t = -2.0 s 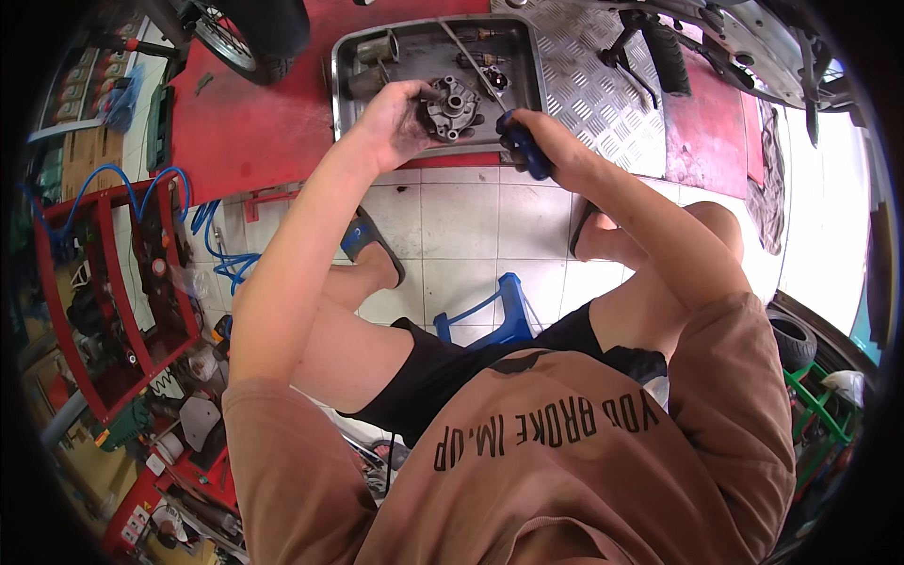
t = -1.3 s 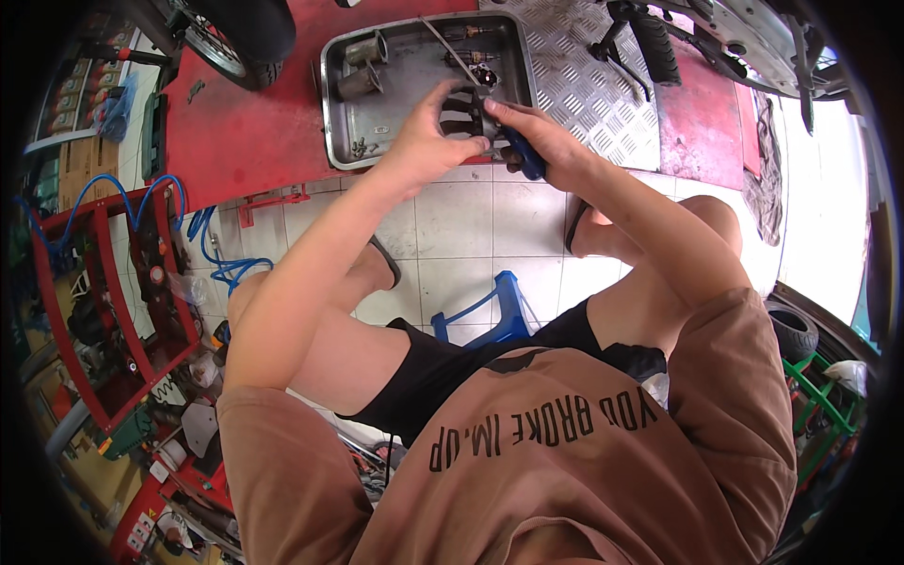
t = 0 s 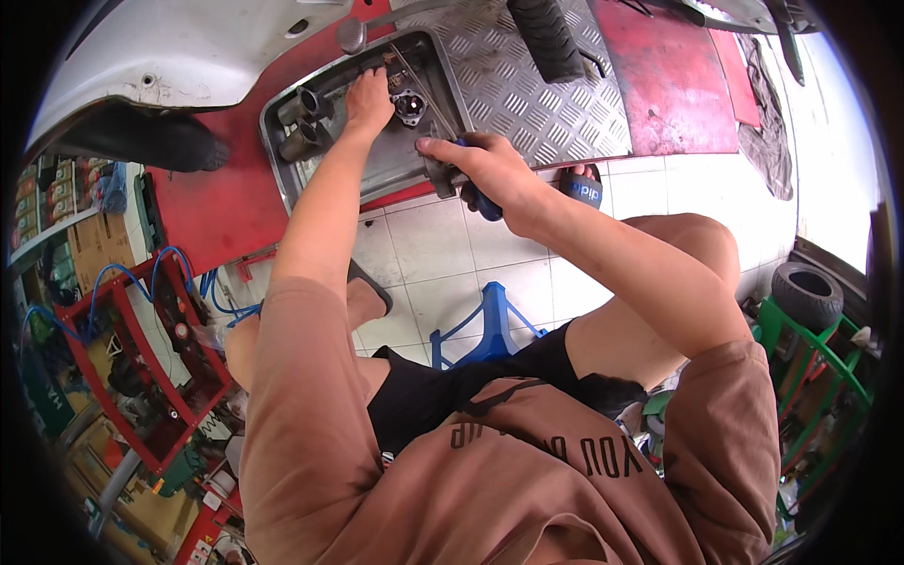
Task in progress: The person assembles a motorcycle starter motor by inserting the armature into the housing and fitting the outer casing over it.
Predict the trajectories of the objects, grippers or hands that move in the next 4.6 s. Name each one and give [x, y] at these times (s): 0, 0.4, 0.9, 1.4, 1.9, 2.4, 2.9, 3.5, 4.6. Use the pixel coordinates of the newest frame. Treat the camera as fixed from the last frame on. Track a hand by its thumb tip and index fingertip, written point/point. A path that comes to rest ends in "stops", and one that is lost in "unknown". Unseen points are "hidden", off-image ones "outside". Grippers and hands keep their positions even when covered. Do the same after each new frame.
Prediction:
gray metal starter motor end housing: [444, 172] [423, 193] [417, 263] [429, 228] [468, 248] [474, 241] [466, 236] [450, 240] [439, 247]
blue-handled screwdriver: [465, 151] [459, 194] [464, 293] [447, 286] [465, 304] [474, 297] [469, 299] stops
copper-wound motor armature: [379, 65] [357, 125] [337, 226] [331, 273] [361, 270] [373, 273] [366, 301] [361, 292] [361, 276]
left hand: [382, 97]/[381, 74] [365, 146]/[354, 126] [329, 281]/[318, 214] [333, 322]/[313, 234] [363, 300]/[352, 226] [369, 315]/[365, 230] [371, 336]/[361, 264] [366, 312]/[360, 271] [369, 296]/[362, 260]
right hand: [421, 147]/[440, 168] [420, 179]/[429, 192] [442, 267]/[412, 236] [460, 214]/[408, 212] [498, 268]/[441, 201] [486, 267]/[456, 179] [518, 218]/[434, 202] [460, 217]/[433, 211] [440, 217]/[424, 225]

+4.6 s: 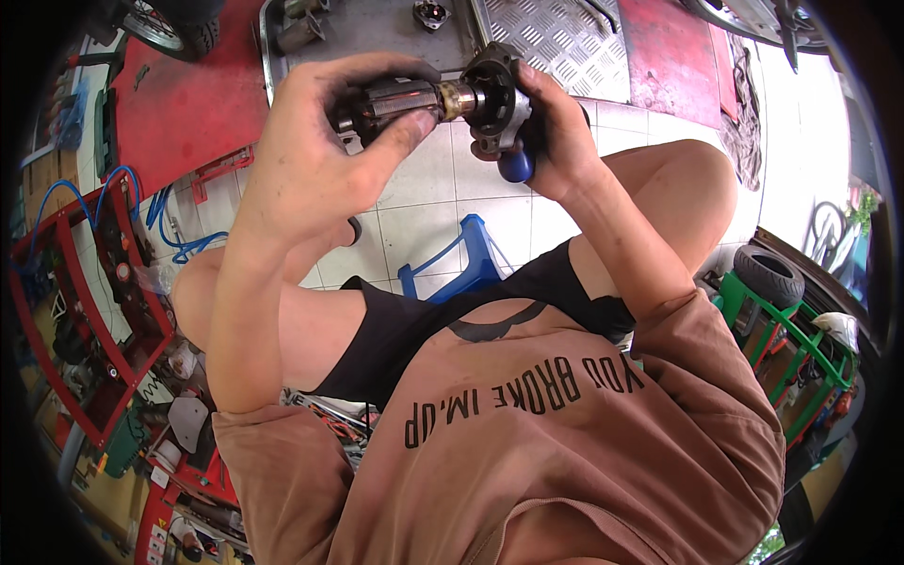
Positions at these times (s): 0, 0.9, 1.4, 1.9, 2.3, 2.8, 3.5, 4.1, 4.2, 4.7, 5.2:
left hand: [425, 120]/[423, 80] [425, 124]/[426, 80] [421, 128]/[427, 76] [414, 147]/[427, 93] [406, 143]/[417, 97] [418, 128]/[422, 89] [414, 139]/[417, 81] [405, 148]/[405, 76] [405, 146]/[405, 74] [420, 138]/[420, 79] [419, 139]/[421, 83]
right hand: [515, 61]/[477, 81] [507, 65]/[472, 88] [517, 61]/[472, 81] [512, 72]/[460, 92] [512, 84]/[461, 89] [516, 88]/[467, 86] [543, 71]/[475, 79] [559, 68]/[467, 71] [551, 70]/[467, 74] [545, 76]/[472, 79] [537, 76]/[469, 79]

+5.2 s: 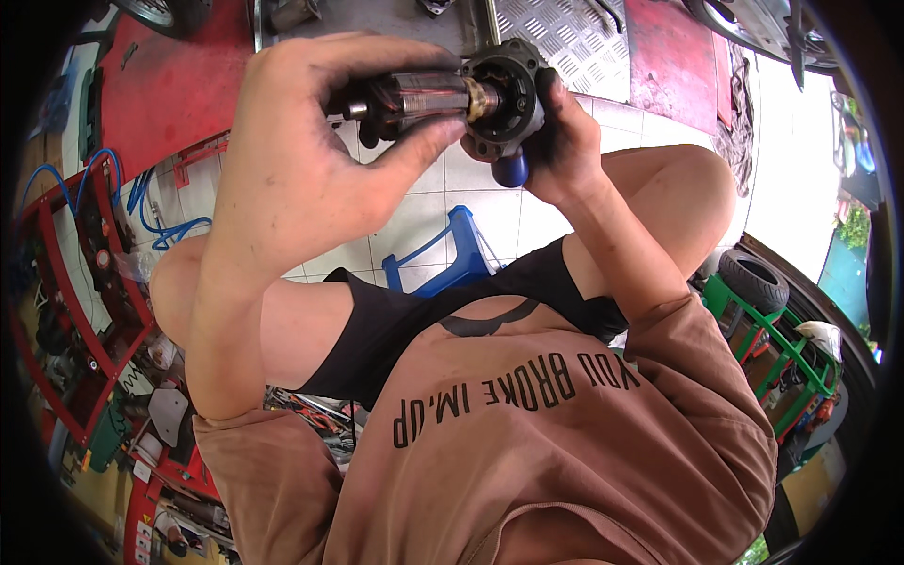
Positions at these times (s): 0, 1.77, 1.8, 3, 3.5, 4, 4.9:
gray metal starter motor end housing: [504, 97] [505, 107] [507, 106] [536, 139] [536, 121] [532, 114] [517, 108]
blue-handled screwdriver: [510, 168] [506, 164] [508, 164] [549, 209] [548, 193] [547, 185] [537, 178]
copper-wound motor armature: [427, 102] [421, 92] [421, 95] [367, 90] [394, 80] [406, 76] [406, 72]
left hand: [428, 126]/[435, 65] [441, 87]/[426, 86] [441, 84]/[427, 90] [298, 55]/outside [341, 121]/[351, 31] [372, 117]/[386, 25] [388, 126]/[423, 25]
right hand: [554, 69]/[478, 67] [521, 119]/[498, 63] [516, 126]/[502, 60] [585, 176]/[486, 82] [592, 161]/[501, 83] [584, 147]/[497, 74] [576, 122]/[485, 87]

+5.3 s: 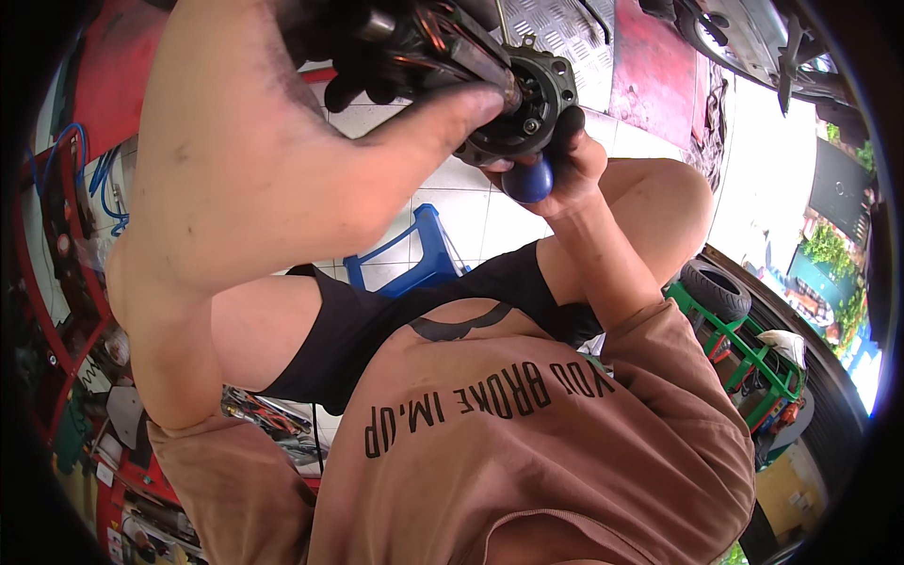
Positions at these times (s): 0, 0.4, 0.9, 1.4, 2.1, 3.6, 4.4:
gray metal starter motor end housing: [525, 103] [534, 104] [539, 99] [524, 99] [502, 105] [551, 99] [528, 102]
blue-handled screwdriver: [528, 179] [530, 181] [530, 179] [526, 173] [526, 181] [558, 173] [542, 178]
copper-wound motor armature: [445, 54] [451, 56] [451, 57] [442, 51] [451, 39] [374, 164] [384, 169]
left hand: [403, 111]/[447, 11] [427, 120]/[460, 31] [446, 118]/[475, 33] [499, 123]/[470, 25] [488, 3]/[441, 15] [409, 143]/[479, 45] [415, 126]/[475, 43]
right hand: [582, 127]/[488, 85] [593, 127]/[492, 83] [593, 128]/[499, 90] [572, 124]/[488, 82] [579, 92]/[482, 81] [627, 104]/[515, 57] [576, 92]/[493, 73]

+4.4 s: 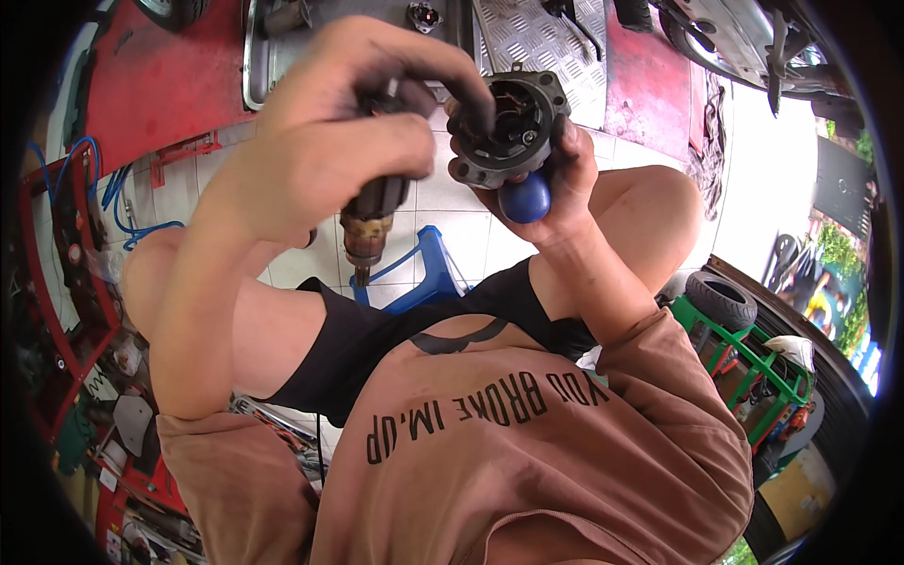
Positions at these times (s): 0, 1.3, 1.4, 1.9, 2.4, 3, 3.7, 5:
gray metal starter motor end housing: [508, 127] [506, 122] [504, 121] [495, 125] [484, 130] [481, 140] [456, 130] [448, 163]
blue-handled screwdriver: [524, 198] [504, 188] [502, 186] [471, 193] [456, 200] [377, 231] [425, 198] [313, 229]
copper-wound motor armature: [373, 195] [423, 66] [422, 66] [417, 73] [424, 63] [427, 71] [421, 66] [399, 110]
left hand: [399, 157]/[450, 78] [443, 65]/[437, 34] [461, 73]/[452, 33] [432, 67]/[437, 43] [457, 88]/[450, 68] [476, 101]/[460, 76] [415, 45]/[432, 24] [426, 117]/[422, 11]
right hand: [552, 114]/[476, 100] [554, 105]/[478, 96] [551, 102]/[478, 95] [532, 121]/[476, 94] [543, 104]/[458, 98] [520, 154]/[469, 102] [499, 109]/[448, 111] [485, 179]/[440, 128]

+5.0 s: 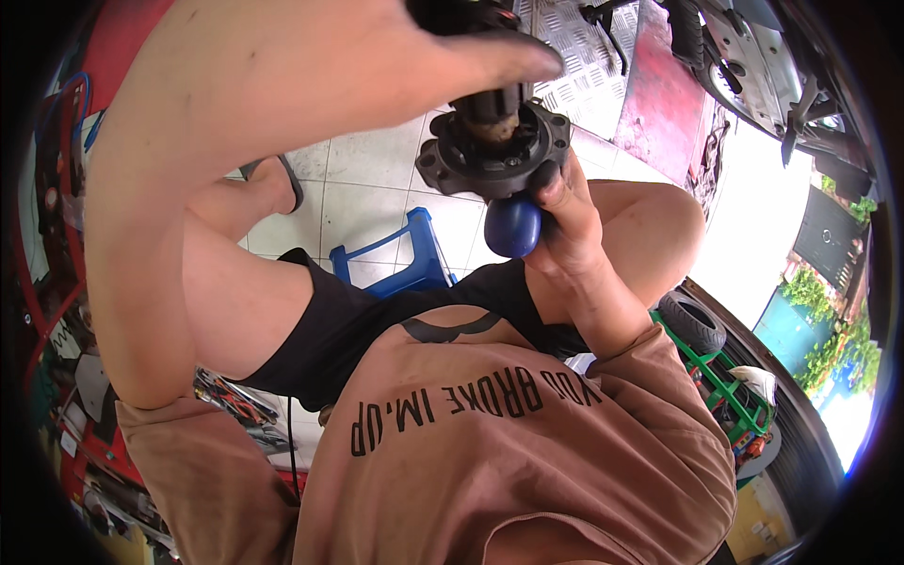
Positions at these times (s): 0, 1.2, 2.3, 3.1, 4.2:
gray metal starter motor end housing: [494, 150] [518, 183] [502, 38] outside [630, 69]
blue-handled screwdriver: [513, 225] [521, 218] [599, 102] [571, 72] hidden
copper-wound motor armature: [483, 82] [517, 53] outside outside [568, 2]
left hand: [519, 98]/outside [493, 118]/outside [444, 61]/[474, 7] [470, 7]/outside [541, 51]/outside
right hand: [543, 178]/[484, 111] [567, 211]/[499, 109] [548, 78]/[544, 83] [531, 16]/[532, 8] [699, 96]/[587, 16]

